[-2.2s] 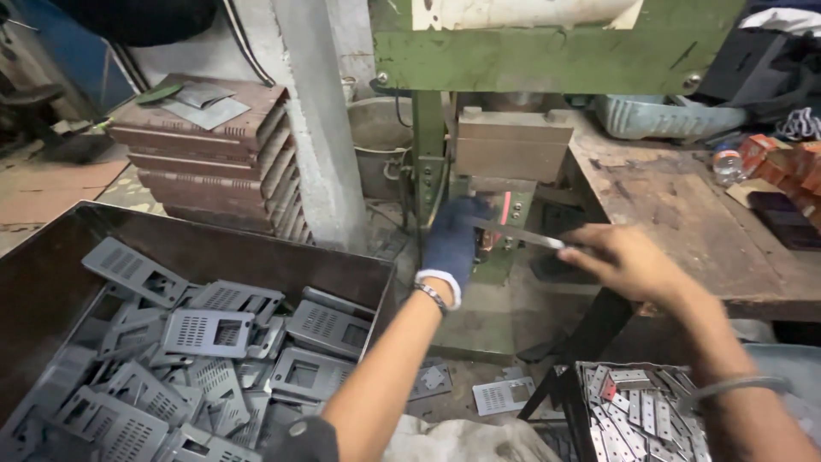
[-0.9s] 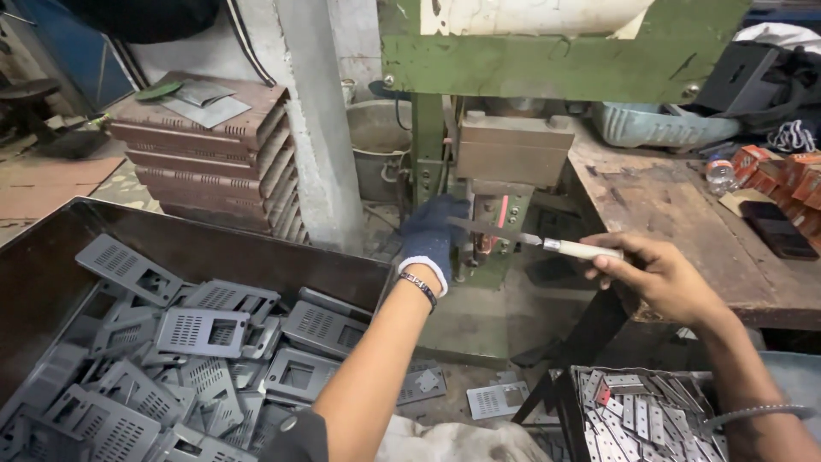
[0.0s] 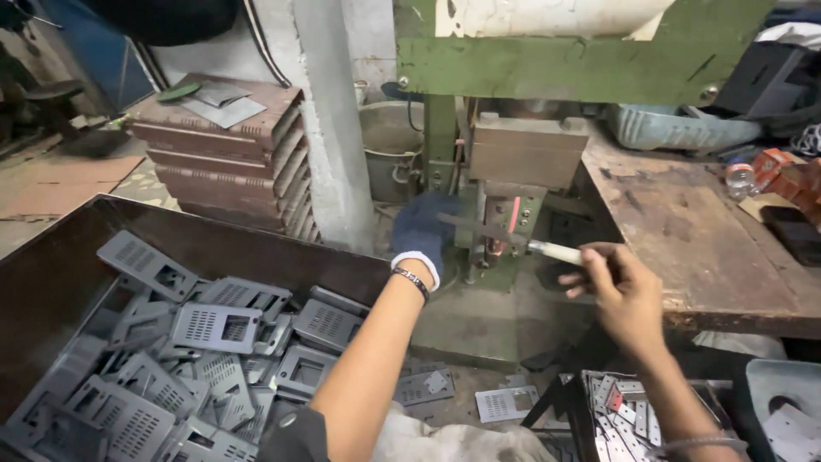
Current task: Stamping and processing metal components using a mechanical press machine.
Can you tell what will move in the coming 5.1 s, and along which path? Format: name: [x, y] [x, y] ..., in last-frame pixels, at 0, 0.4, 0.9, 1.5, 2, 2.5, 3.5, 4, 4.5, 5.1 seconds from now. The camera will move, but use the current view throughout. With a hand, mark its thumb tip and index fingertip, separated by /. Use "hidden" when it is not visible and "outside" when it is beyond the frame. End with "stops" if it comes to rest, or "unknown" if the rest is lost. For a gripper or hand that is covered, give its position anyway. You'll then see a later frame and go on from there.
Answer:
flat metal file with white handle: [513, 239] [530, 256] [528, 244] [528, 243] [549, 249] [561, 254] [524, 246] [519, 250] [520, 251] [529, 251]
left hand: [435, 199]/[449, 203] [454, 205]/[470, 208] [462, 204]/[462, 207] [462, 203]/[468, 208] [470, 195]/[485, 201] [490, 209]/[494, 212] [452, 186]/[454, 193] [460, 182]/[463, 180] [468, 193]/[454, 181] [470, 200]/[460, 196]
right hand: [595, 254]/[583, 249] [626, 299]/[604, 271] [611, 267]/[601, 257] [614, 268]/[603, 246] [639, 287]/[621, 262] [648, 296]/[638, 273] [606, 276]/[599, 290] [592, 296]/[581, 309] [665, 349]/[539, 389] [689, 447]/outside

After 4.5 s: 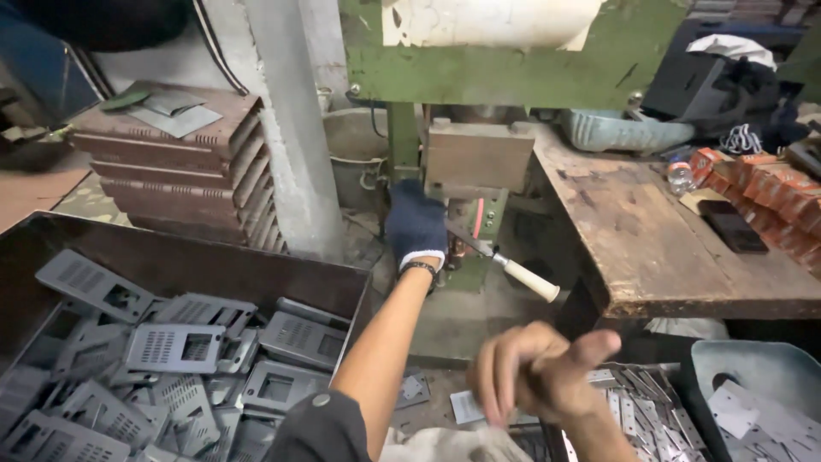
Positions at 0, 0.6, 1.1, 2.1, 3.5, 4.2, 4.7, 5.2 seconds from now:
flat metal file with white handle: [482, 248] [491, 247] [476, 241] [473, 233] [474, 235] [476, 235] [492, 244] [516, 272]
left hand: [429, 193]/[415, 183] [432, 201]/[422, 197] [434, 206]/[419, 203] [401, 193]/[404, 191] [410, 186]/[414, 193] [410, 184]/[406, 194] [419, 198]/[427, 208] [445, 223]/[448, 225]
right hand: [607, 329]/[498, 378] [627, 417]/outside [477, 275]/[479, 297] [484, 251]/[498, 242] [485, 255]/[499, 247] [485, 254]/[500, 249] [501, 264]/[519, 257] [531, 296]/[548, 283]

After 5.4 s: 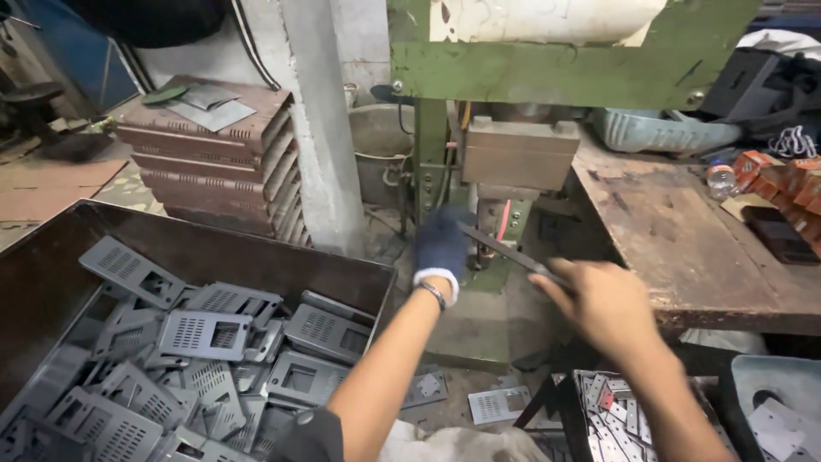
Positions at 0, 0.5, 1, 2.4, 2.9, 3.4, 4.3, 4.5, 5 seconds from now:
flat metal file with white handle: [523, 261] [546, 273] [510, 242] hidden hidden [390, 399] [491, 270] [520, 260] [533, 250]
left hand: [452, 214]/[460, 216] [473, 217]/[477, 223] [445, 194]/[454, 198] unknown
right hand: [536, 282]/[554, 273] [568, 304]/[581, 285] [525, 264]/[542, 259] unknown

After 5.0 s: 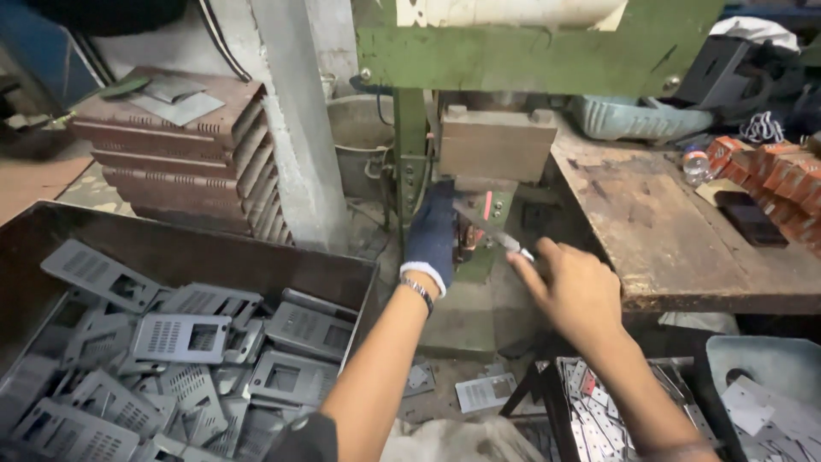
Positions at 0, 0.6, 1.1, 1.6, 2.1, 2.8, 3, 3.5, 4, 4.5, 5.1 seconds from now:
flat metal file with white handle: [505, 241] [504, 249] [517, 251] [514, 255] [513, 257] [516, 253] [503, 245] [518, 264] [496, 245] [482, 231] [452, 232]
left hand: [443, 187]/[463, 197] [445, 199]/[460, 208] [458, 199]/[469, 218] [456, 207]/[469, 214] [460, 207]/[471, 218] [456, 206]/[467, 221] [444, 198]/[460, 213] [454, 210]/[470, 226] [442, 196]/[451, 208] [436, 176]/[449, 192] [412, 183]/[427, 207]
right hand: [513, 259]/[540, 259] [511, 264]/[531, 262] [524, 266]/[543, 266] [526, 269]/[543, 272] [524, 273]/[537, 272] [522, 267]/[537, 271] [507, 258]/[525, 256] [536, 283]/[539, 274] [511, 266]/[521, 259] [498, 243]/[495, 269] [475, 253]/[472, 278]

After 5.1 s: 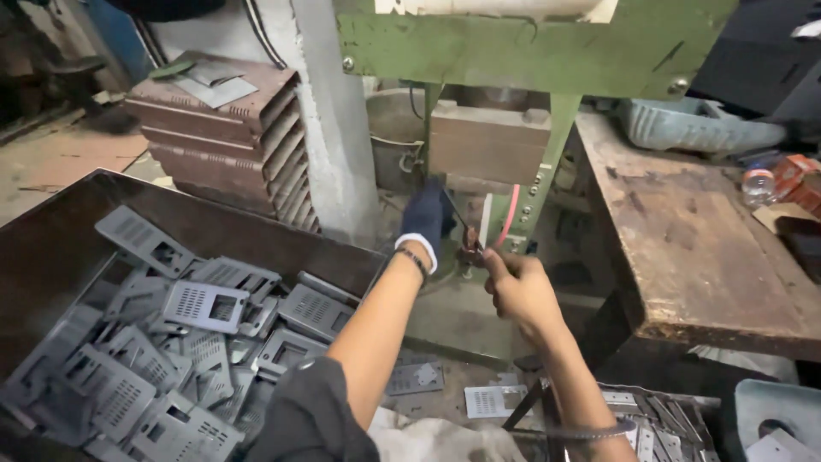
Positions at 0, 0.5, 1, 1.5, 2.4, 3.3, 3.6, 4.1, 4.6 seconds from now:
flat metal file with white handle: [471, 236] [494, 259] [506, 284] [524, 294] [494, 221] [530, 297] [494, 234] [507, 256] [518, 275]
left hand: [437, 183]/[450, 208] [449, 191]/[452, 203] [452, 217]/[457, 220] [459, 224]/[465, 227] [443, 177]/[445, 171] [460, 242]/[462, 245] [438, 235]/[445, 240] [443, 201]/[449, 210] [456, 218]/[461, 216]
right hand: [490, 261]/[485, 285] [505, 276]/[513, 300] [515, 305]/[522, 288] [541, 316]/[541, 294] [507, 238]/[513, 238] [543, 318]/[546, 298] [501, 250]/[509, 252] [528, 279]/[532, 267] [537, 295]/[543, 284]

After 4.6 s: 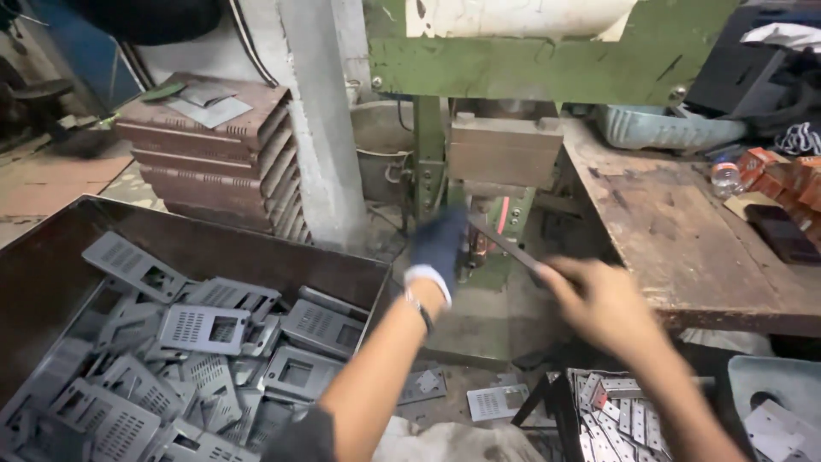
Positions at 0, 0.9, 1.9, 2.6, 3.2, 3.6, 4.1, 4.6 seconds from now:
flat metal file with white handle: [521, 255] [505, 259] [529, 254] [493, 239] [483, 240] [530, 292] [501, 240] [526, 264]
left hand: [457, 207]/[462, 206] [449, 198]/[452, 199] [464, 200]/[475, 205] [448, 209]/[447, 203] [449, 228]/[444, 225] [464, 246]/[477, 225] [452, 204]/[454, 191] [459, 224]/[470, 202]
right hand: [542, 269]/[546, 260] [526, 281]/[530, 268] [547, 268]/[558, 266] [515, 256]/[525, 263] [495, 259]/[512, 263] [559, 319]/[566, 315] [515, 255]/[524, 260] [546, 272]/[558, 277]

